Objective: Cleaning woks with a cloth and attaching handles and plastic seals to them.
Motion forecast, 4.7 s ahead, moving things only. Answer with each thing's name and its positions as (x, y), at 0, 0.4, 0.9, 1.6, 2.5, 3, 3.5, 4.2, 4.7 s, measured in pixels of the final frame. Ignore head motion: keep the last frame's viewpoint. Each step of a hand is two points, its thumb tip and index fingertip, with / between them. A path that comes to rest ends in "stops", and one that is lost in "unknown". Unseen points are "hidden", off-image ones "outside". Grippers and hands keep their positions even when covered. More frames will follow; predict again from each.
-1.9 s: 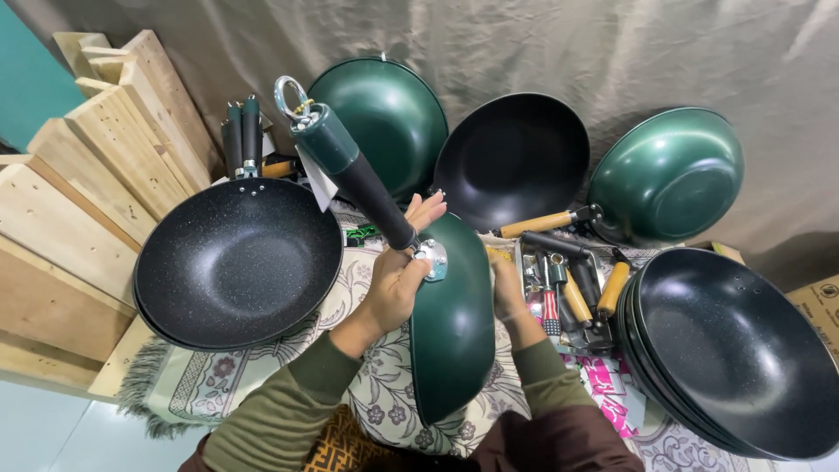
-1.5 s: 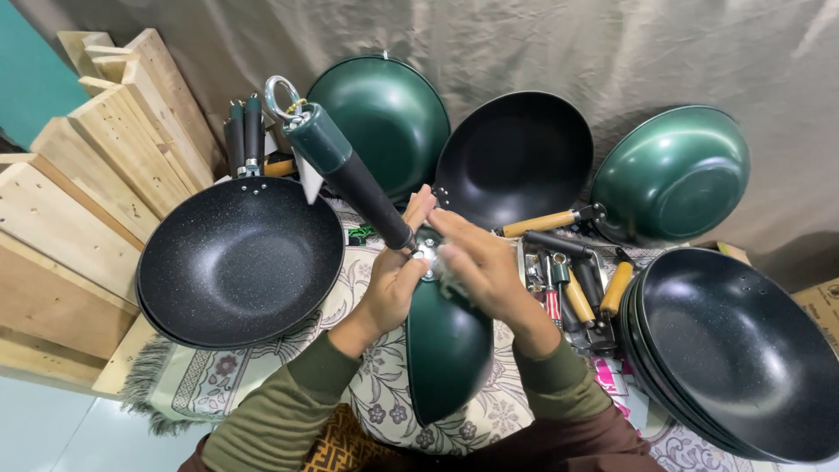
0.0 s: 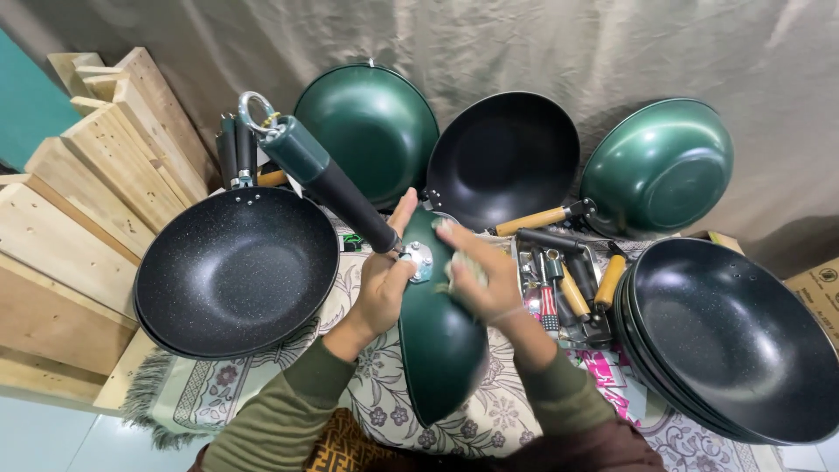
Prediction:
green wok with black handle and tag: (443, 317) (446, 312) (442, 314) (455, 321) (465, 297) (458, 286) (446, 275) (408, 249) (259, 250)
grey wiping cloth: (463, 273) hidden hidden hidden hidden hidden hidden hidden (486, 305)
left hand: (413, 264)/(416, 200) (409, 265)/(416, 199) (403, 262)/(415, 203) (422, 272)/(442, 222) (445, 268)/(426, 231) (414, 250)/(412, 237) (366, 251)/(369, 248) (318, 229)/(311, 218) (151, 243)/(134, 230)
right hand: (453, 268)/(436, 233) (471, 244)/(460, 246) (478, 278)/(464, 259) (466, 243)/(449, 240) (501, 262)/(493, 251) (507, 316)/(488, 251) (533, 302)/(528, 253) (488, 275)/(493, 262) (363, 239)/(362, 229)

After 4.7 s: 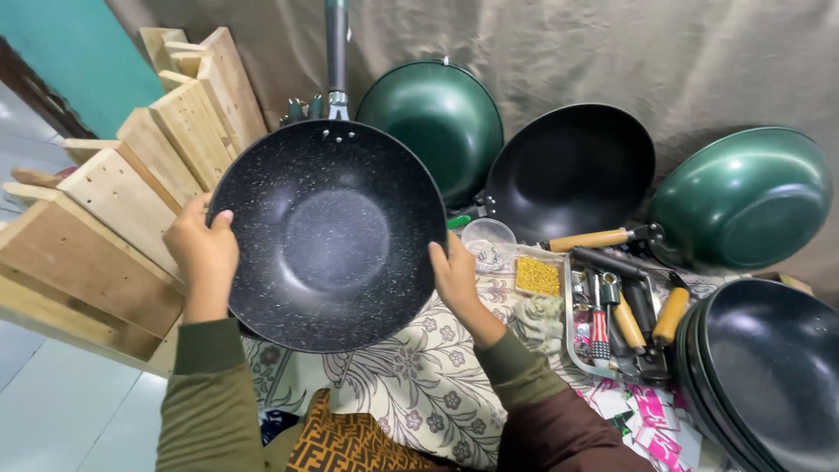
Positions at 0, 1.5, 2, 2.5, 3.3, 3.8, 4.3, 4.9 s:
green wok with black handle and tag: (328, 236) (292, 243) (297, 251) stops
green wok without handle: (787, 380) (787, 380) (787, 380) (808, 403) (817, 415) (829, 414) outside (672, 318)
left hand: (228, 213)/(215, 199) (356, 244)/(346, 213) (588, 284)/(588, 268) (724, 381)/(676, 377) (714, 381)/(691, 362) (729, 385)/(704, 367) (726, 370)/(711, 317) (544, 278)/(537, 272)
right hand: (431, 241)/(429, 230) (423, 327)/(422, 286) (718, 356)/(725, 339) outside outside outside outside (800, 388)/(831, 376)

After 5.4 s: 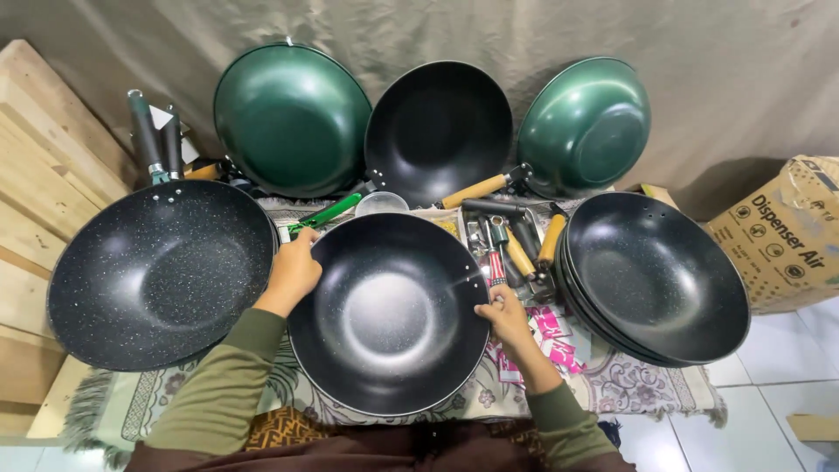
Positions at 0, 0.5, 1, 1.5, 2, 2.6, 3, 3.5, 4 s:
green wok without handle: (389, 315) (385, 321) (376, 320) (369, 317) stops
metal handle bracket: hidden hidden hidden hidden hidden hidden hidden (467, 234) (445, 242)
left hand: (307, 261)/(315, 242) (309, 274)/(311, 260) (349, 278)/(343, 236) (385, 273)/(385, 237) (461, 256)/(463, 243) (463, 259)/(463, 237) (465, 257)/(464, 241) (469, 252)/(456, 206) (426, 248)/(425, 255)
right hand: (480, 307)/(489, 301) (468, 296)/(476, 292) (466, 283)/(469, 272) (462, 287)/(465, 277) (478, 262)/(479, 249) (464, 241)/(461, 223) (469, 239)/(459, 220) (471, 215)/(482, 189) (441, 233)/(464, 200)

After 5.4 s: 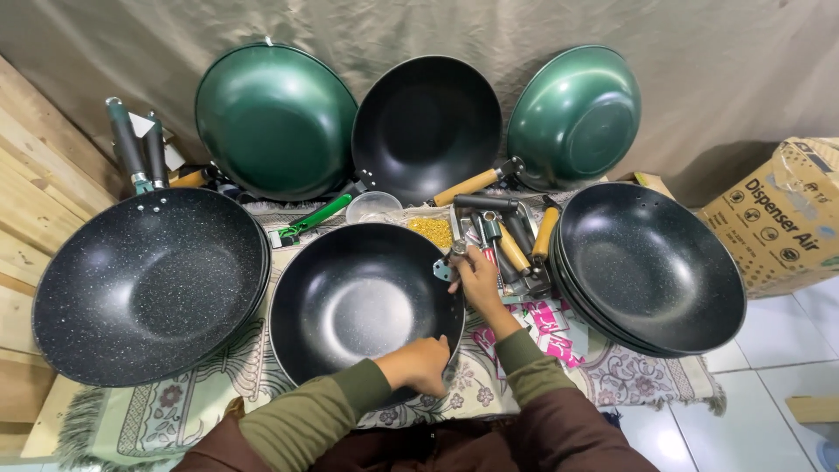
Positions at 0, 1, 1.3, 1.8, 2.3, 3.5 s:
green wok without handle: (367, 315) (386, 288) (380, 278) (367, 274) (367, 271) (370, 266)
metal handle bracket: (450, 261) (455, 196) (447, 191) (391, 218) (374, 205) (372, 204)
left hand: (440, 390)/(439, 336) (391, 258)/(384, 265) (386, 230)/(367, 246) (361, 214)/(344, 240) (357, 213)/(344, 238) (361, 222)/(340, 235)
right hand: (456, 257)/(451, 260) (458, 182)/(457, 193) (444, 180)/(443, 191) (390, 209)/(394, 222) (367, 201)/(372, 200) (375, 232)/(377, 193)

